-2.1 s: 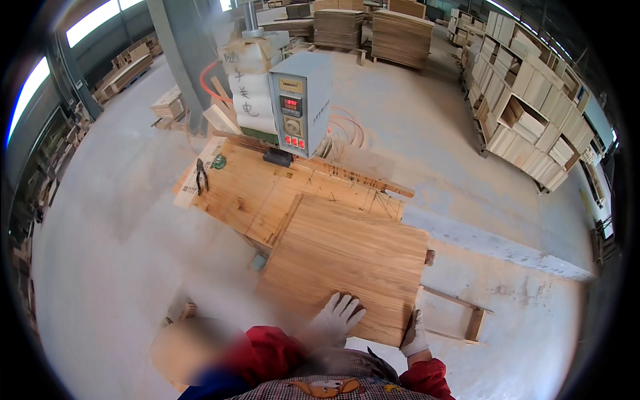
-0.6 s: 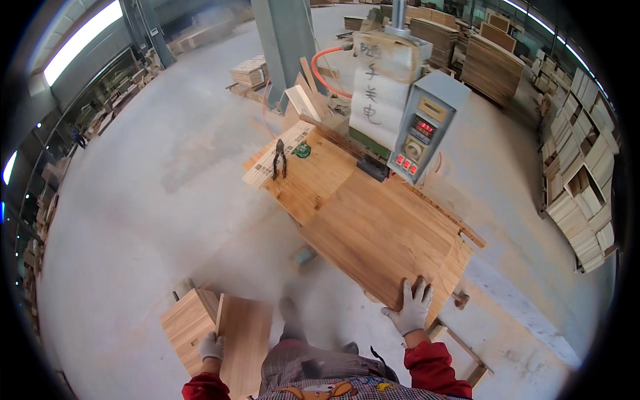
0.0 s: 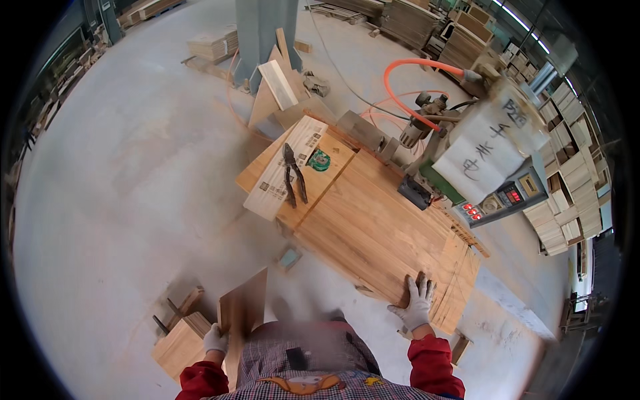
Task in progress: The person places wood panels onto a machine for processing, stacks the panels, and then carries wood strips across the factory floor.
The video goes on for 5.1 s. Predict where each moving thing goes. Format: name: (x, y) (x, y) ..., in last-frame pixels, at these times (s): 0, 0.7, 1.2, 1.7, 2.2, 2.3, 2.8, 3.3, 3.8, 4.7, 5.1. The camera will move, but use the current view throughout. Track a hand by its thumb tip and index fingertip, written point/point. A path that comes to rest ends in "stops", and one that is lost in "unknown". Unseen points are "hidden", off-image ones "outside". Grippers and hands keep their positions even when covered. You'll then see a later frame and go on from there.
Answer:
square wooden panel: (243, 312) (246, 306) (247, 305) (238, 301) (232, 299) (231, 299) (232, 300) (237, 297) stops
left hand: (229, 331)/(221, 330) (232, 329)/(225, 326) (233, 328)/(226, 326) (222, 321)/(218, 319) (219, 321)/(212, 319) (217, 321)/(211, 319) (219, 322)/(212, 320) (225, 316)/(218, 315) (230, 316)/(224, 314) (230, 311)/(224, 309) (227, 316)/(220, 314)
right hand: (390, 309)/(412, 278) (354, 286)/(369, 252) (359, 287)/(371, 252) (357, 287)/(368, 254) (351, 282)/(364, 250) stops

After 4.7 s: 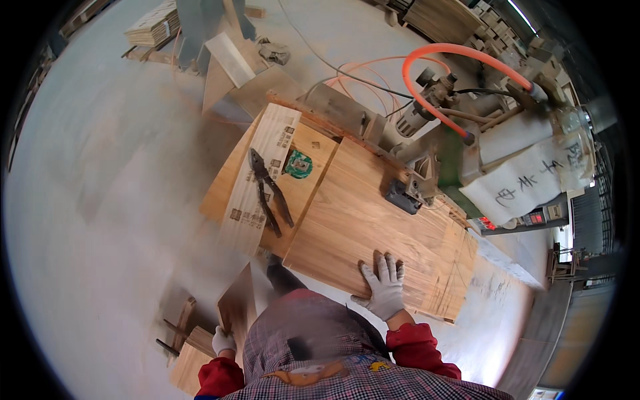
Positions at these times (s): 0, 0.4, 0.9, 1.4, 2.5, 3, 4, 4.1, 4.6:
square wooden panel: (237, 310) (235, 313) (237, 325) (253, 346) outside (379, 311) (391, 258) (391, 250) (373, 247)
square wooden panel: (365, 222) (372, 221) (372, 227) (392, 242) (435, 260) (445, 279) (450, 299) (449, 300) (441, 342)
left hand: (230, 332)/(223, 331) (229, 336)/(221, 336) (227, 345)/(220, 344) (234, 354)/(227, 353) outside (296, 336)/(296, 326) (342, 277)/(323, 271) (343, 268)/(323, 264) (315, 296)/(312, 291)
right hand: (355, 299)/(364, 264) (353, 297)/(362, 264) (352, 295)/(361, 261) (371, 299)/(381, 267) (457, 301)/(475, 287) (478, 320)/(474, 317) (479, 346)/(475, 341) (478, 347)/(473, 343) (467, 367)/(460, 365)

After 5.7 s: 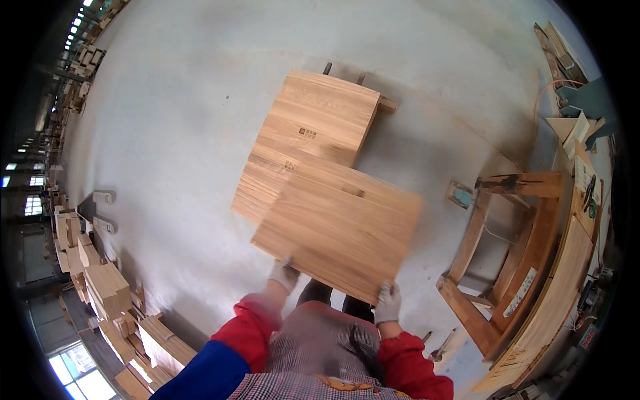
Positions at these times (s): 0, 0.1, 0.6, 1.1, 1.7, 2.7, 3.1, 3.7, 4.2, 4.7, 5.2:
square wooden panel: (568, 265) (568, 265) (568, 265) (568, 265) (568, 265) (568, 265) (568, 265) (568, 265) (561, 283) (571, 268) (575, 260)
square wooden panel: (338, 226) (318, 218) (292, 208) (290, 199) (288, 197) (286, 196) (281, 191) (281, 191) hidden hidden hidden
left hand: (290, 253)/(288, 248) (272, 245)/(268, 241) (250, 231)/(247, 230) (256, 221)/(257, 222) (255, 220)/(257, 222) (245, 185)/(235, 177) (267, 249)/(254, 237) (354, 186)/(352, 178) (526, 225)/(529, 211) (551, 220)/(555, 210) (548, 214)/(554, 205)
right hand: (386, 282)/(384, 282) (366, 269)/(364, 270) (316, 260)/(318, 260) (316, 244)/(323, 233) (319, 236)/(330, 226) (314, 231)/(331, 224) (346, 277)/(354, 271) (449, 339)/(453, 331) (497, 333)/(509, 351) (487, 335)/(500, 354) (490, 334)/(503, 352)

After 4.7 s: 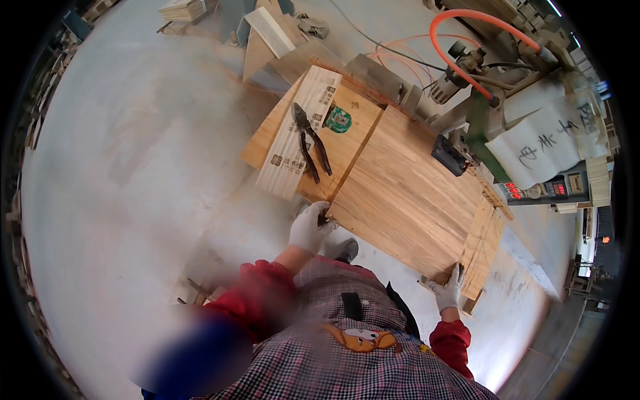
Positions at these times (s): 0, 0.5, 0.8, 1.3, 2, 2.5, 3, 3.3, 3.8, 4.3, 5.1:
square wooden panel: (405, 192) (400, 189) (399, 185) (393, 184) (391, 181) (393, 183) (394, 183) (394, 183) (402, 191) (397, 191) (390, 193)
left hand: (334, 224)/(326, 206) (327, 225)/(320, 207) (327, 224)/(319, 207) (327, 224)/(319, 207) (328, 224)/(321, 207) (330, 224)/(321, 207) (330, 224)/(322, 207) (328, 224)/(320, 207) (319, 220)/(311, 205) (311, 212)/(305, 199) (295, 210)/(291, 198)

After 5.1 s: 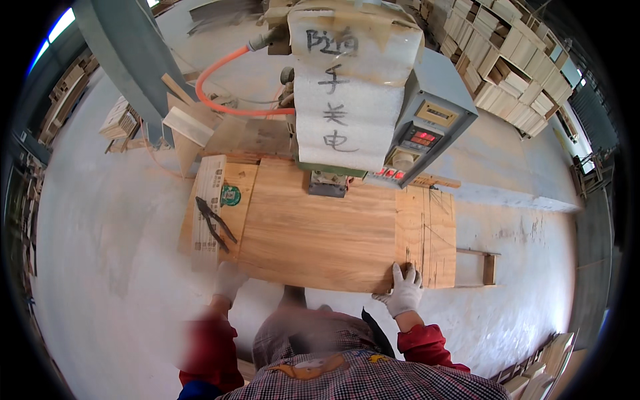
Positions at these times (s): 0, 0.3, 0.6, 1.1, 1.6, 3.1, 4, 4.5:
square wooden panel: (318, 228) (318, 226) (318, 227) (319, 227) (319, 226) (357, 282) outside outside
left hand: (243, 276)/(236, 267) (244, 274)/(236, 267) (246, 274)/(236, 267) (245, 274)/(237, 266) (245, 273)/(238, 265) (287, 307)/(288, 302) outside outside
right hand: (376, 297)/(398, 264) (376, 297)/(399, 265) (378, 297)/(399, 263) (378, 297)/(400, 264) (378, 297)/(399, 263) (417, 328)/(421, 319) (198, 393)/(199, 387) outside

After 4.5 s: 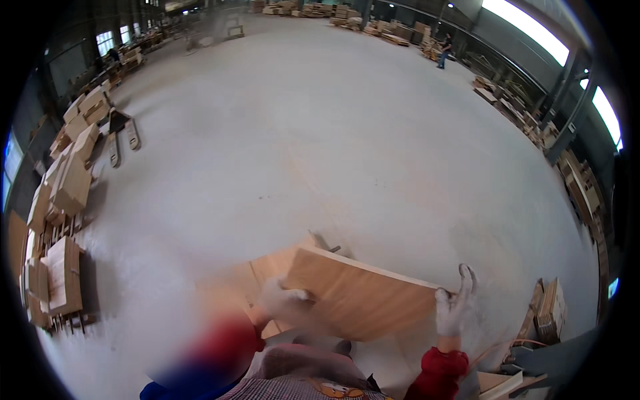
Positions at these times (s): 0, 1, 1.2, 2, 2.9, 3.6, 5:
square wooden panel: (360, 297) (339, 286) (335, 286) (323, 293) (333, 294) (315, 289) (315, 289)
square wooden panel: (228, 293) (228, 293) (228, 293) (228, 293) (244, 305) (247, 318) (247, 318)
left hand: (308, 295)/(308, 286) (318, 387)/(311, 389) (339, 394)/(332, 396) (271, 372)/(262, 371) (219, 324)/(205, 327) (286, 353)/(293, 358) (303, 343)/(312, 346)
right hand: (441, 290)/(459, 271) (373, 263)/(371, 271) (370, 263)/(367, 269) (365, 281)/(367, 277) (360, 281)/(363, 276) (284, 270)/(280, 256) (273, 267)/(264, 255)

